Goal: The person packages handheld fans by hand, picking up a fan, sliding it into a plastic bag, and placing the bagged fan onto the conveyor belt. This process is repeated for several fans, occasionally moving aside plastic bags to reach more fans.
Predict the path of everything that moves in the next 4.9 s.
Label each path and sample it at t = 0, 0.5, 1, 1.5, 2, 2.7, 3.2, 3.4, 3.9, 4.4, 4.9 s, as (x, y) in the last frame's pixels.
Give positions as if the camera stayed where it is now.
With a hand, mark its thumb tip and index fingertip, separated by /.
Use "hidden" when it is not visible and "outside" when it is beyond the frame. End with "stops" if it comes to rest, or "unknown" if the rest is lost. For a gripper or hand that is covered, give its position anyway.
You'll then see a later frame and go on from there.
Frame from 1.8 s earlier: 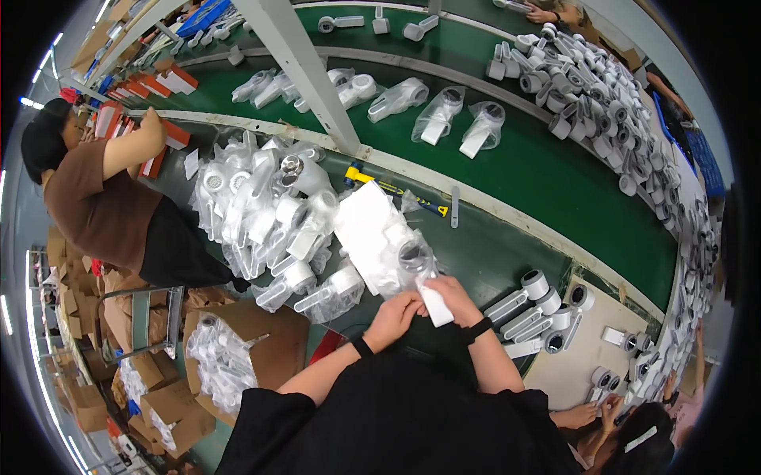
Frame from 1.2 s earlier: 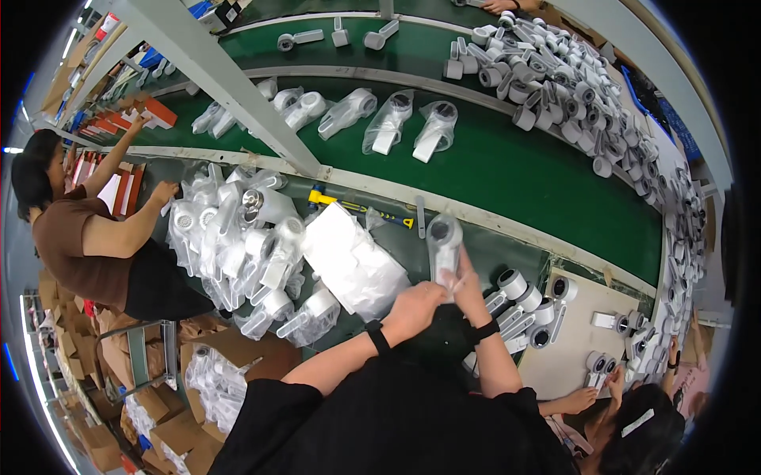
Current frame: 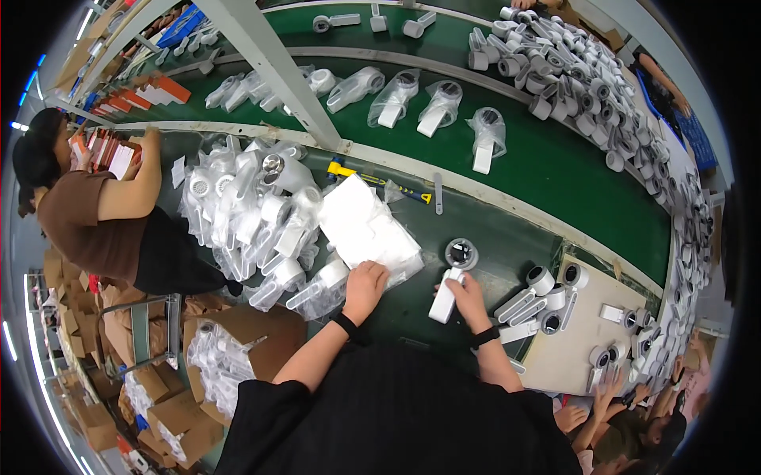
white handheld fan: (453, 277) (406, 276) (395, 287) (408, 270) (432, 255) (474, 128) stops
white handheld fan: (528, 292) (528, 292) (528, 292) (528, 292) (528, 292) (528, 292) (525, 272) (484, 266) (413, 268) (398, 288) (397, 280)
clear plastic bag: (386, 252) (381, 255) (383, 250) (384, 251) (420, 242) (443, 104) stops
left hand: (389, 276)/(385, 275) (392, 278)/(380, 277) (378, 265)/(376, 266) (396, 286)/(393, 283) (428, 281)/(428, 276) (451, 263)/(440, 244) (389, 280)/(383, 276) (379, 271)/(377, 269) (392, 273)/(382, 259) (388, 274)/(381, 269) (376, 258)/(380, 264)
right hand: (450, 281)/(448, 277) (408, 277)/(405, 278) (405, 297)/(409, 287) (412, 273)/(400, 288) (431, 264)/(432, 253) (483, 202)/(492, 188) (509, 285)/(533, 271) (484, 282)/(498, 259) (416, 271)/(408, 257) (398, 292)/(391, 283) (407, 294)/(408, 279)

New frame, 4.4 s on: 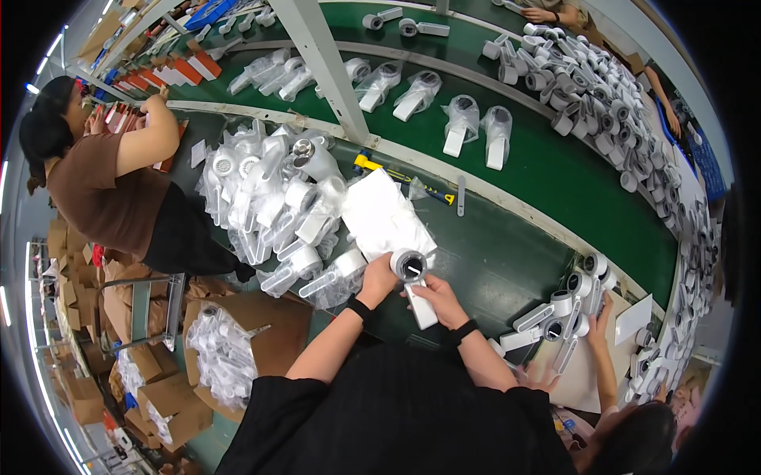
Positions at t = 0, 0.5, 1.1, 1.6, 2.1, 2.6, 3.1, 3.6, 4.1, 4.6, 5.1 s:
white handheld fan: (415, 285) (415, 277) (429, 265) (450, 238) (449, 248) (483, 189) (475, 123) stops
white handheld fan: hidden (486, 281) (486, 281) (486, 281) (486, 281) (486, 281) (486, 281) (477, 281) (443, 287) (425, 277) (419, 287)
clear plastic bag: (400, 247) (403, 246) (414, 245) (436, 225) (445, 215) (483, 179) (478, 124) stops
left hand: (404, 270)/(397, 264) (395, 254)/(398, 260) (418, 275)/(418, 273) (428, 257)/(425, 252) (449, 251)/(454, 245) (466, 223)/(467, 220) (472, 236)/(462, 221) (404, 285)/(401, 277) (401, 287)/(400, 280) (399, 277)/(394, 274) (397, 280)/(393, 278)
right hand: (414, 289)/(408, 280) (422, 291)/(424, 277) (429, 277)/(418, 274) (440, 269)/(447, 246) (440, 264)/(437, 256) (480, 213)/(480, 210) (506, 208)/(512, 205) (467, 293)/(477, 289) (435, 294)/(435, 288) (419, 285)/(416, 276) (415, 295)/(420, 294)

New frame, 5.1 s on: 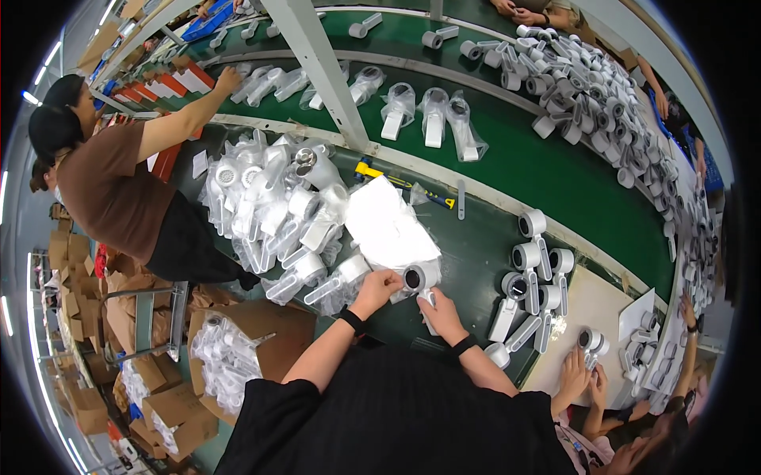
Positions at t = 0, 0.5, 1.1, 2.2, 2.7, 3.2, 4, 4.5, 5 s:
white handheld fan: (423, 291) (413, 286) (436, 279) (427, 258) (450, 235) (470, 197) (433, 117) stops
white handheld fan: (508, 303) (508, 303) (508, 303) (508, 303) (508, 303) (508, 303) (508, 303) (464, 304) (440, 298)
clear plastic bag: (407, 261) (409, 266) (403, 267) (420, 245) (447, 228) (470, 185) (437, 115) stops
left hand: (401, 285)/(397, 284) (400, 279)/(400, 277) (388, 266)/(388, 266) (405, 270)/(406, 271) (428, 252)/(429, 247) (456, 225)/(455, 218) (427, 290)/(414, 272) (401, 287)/(397, 284) (399, 278)/(399, 274)
right hand: (420, 300)/(424, 298) (409, 298)/(411, 288) (427, 295)/(429, 291) (433, 284)/(418, 271) (445, 273)/(451, 254) (467, 222)/(482, 199) (477, 223)/(492, 229) (458, 306)/(474, 285) (438, 294)/(433, 293)

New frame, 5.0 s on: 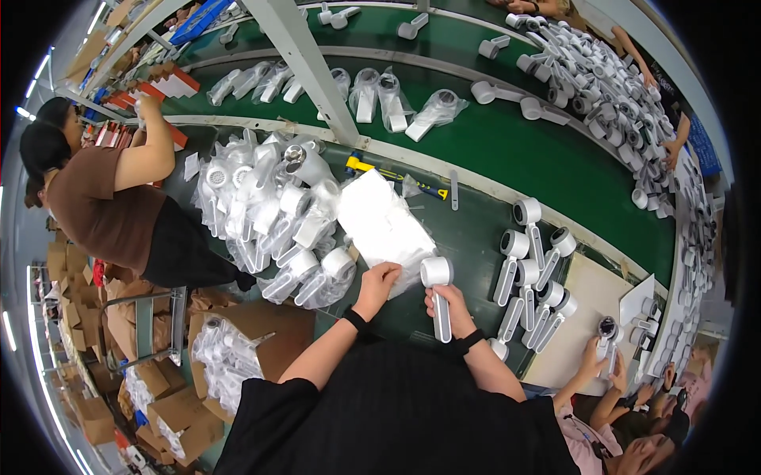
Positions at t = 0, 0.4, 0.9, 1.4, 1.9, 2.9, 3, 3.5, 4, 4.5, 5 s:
white handheld fan: (439, 292) (420, 286) (411, 287) (407, 287) (430, 276) (418, 268) (417, 270) (397, 270) (403, 266) (414, 278) (418, 277)
clear plastic bag: (404, 256) (402, 260) (402, 258) (403, 256) (408, 262) (399, 267) (398, 267) (391, 275) (393, 275) (396, 273) (398, 270)
left hand: (397, 272)/(396, 268) (400, 275)/(393, 274) (390, 266)/(391, 268) (393, 271)/(393, 269) (397, 273)/(398, 267) (383, 267)/(378, 251) (383, 262)/(383, 257) (382, 248)/(387, 251) (387, 243)/(394, 244) (392, 247)/(401, 252) (401, 252)/(402, 246)
right hand: (436, 288)/(431, 287) (417, 286)/(411, 275) (410, 291)/(406, 271) (409, 295)/(406, 266) (433, 273)/(418, 270) (416, 280)/(409, 270) (415, 281)/(409, 271) (408, 290)/(402, 270) (412, 286)/(404, 272) (409, 288)/(403, 253) (414, 283)/(414, 270)

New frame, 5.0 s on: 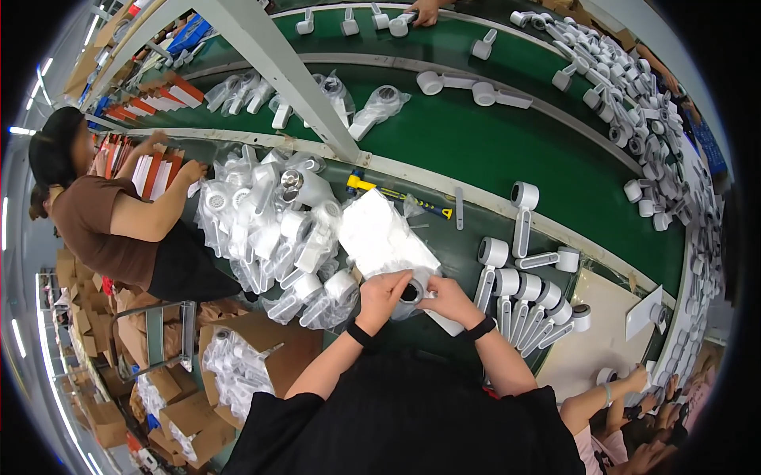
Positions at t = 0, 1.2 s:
white handheld fan: (424, 302) (455, 167)
clear plastic bag: (404, 291) (449, 160)
left hand: (407, 276)/(408, 269) (457, 210)/(466, 201)
right hand: (421, 303)/(421, 289) (465, 195)/(461, 202)

